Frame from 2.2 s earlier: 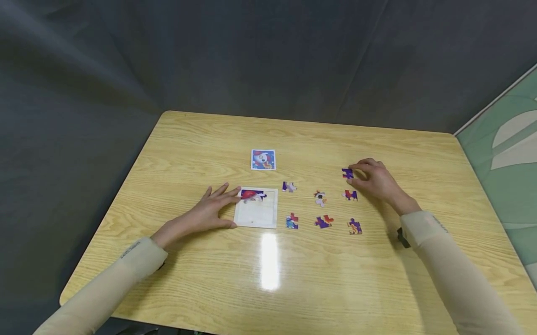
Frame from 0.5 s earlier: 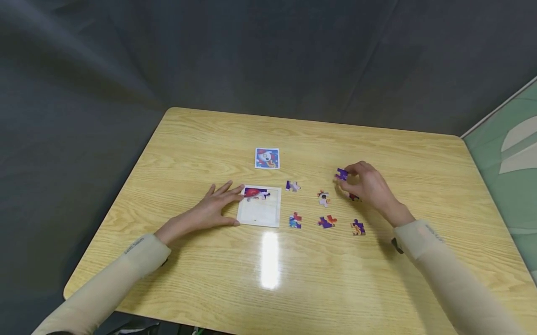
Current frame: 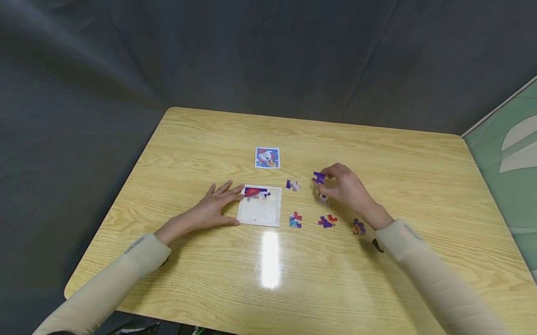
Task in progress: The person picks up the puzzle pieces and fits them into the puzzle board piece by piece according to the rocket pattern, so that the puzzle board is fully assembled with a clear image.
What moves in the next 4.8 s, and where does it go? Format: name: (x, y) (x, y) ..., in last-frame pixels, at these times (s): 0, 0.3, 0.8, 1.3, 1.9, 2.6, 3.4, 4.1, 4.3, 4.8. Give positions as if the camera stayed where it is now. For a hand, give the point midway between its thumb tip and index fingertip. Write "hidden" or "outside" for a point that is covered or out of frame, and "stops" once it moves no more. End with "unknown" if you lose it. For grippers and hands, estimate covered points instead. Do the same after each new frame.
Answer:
purple corner puzzle piece: (319, 178) (307, 178) (288, 187) (276, 194) (274, 194) stops
right hand: (326, 181) (313, 182) (293, 190) (282, 196) (279, 195) (278, 196) (278, 197) (283, 186) (298, 181) (301, 187)

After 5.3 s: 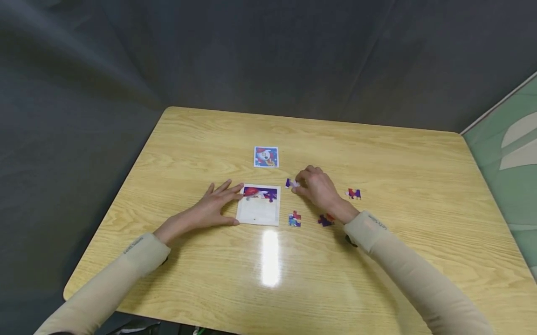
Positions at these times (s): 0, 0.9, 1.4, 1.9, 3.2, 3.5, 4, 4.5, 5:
blue and white edge puzzle piece: (293, 183) (291, 184) (292, 184) (283, 186) (247, 200) stops
right hand: (301, 186) (299, 186) (298, 187) (290, 189) (258, 205) (257, 204) (256, 203) (256, 203) (304, 193)

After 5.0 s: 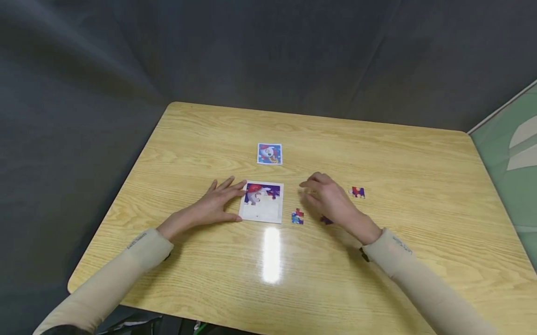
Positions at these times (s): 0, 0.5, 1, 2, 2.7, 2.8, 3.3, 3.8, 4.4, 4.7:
right hand: (308, 192) (333, 195) (333, 195) (335, 196) (337, 197) (337, 196) (329, 192) stops

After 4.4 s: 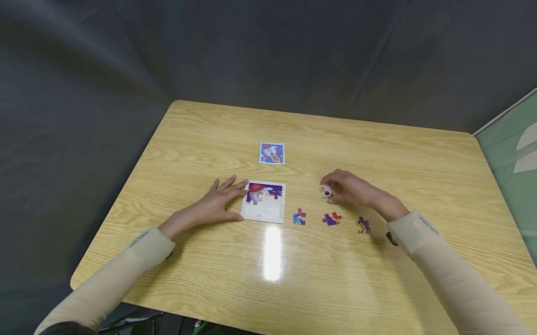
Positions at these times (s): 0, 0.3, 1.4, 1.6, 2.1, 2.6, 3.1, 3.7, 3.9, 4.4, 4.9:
white puzzle piece with rocket window: (326, 192) (328, 193) (285, 194) (274, 196) (264, 198) stops
right hand: (331, 193) (332, 194) (289, 197) (281, 199) (271, 201) stops

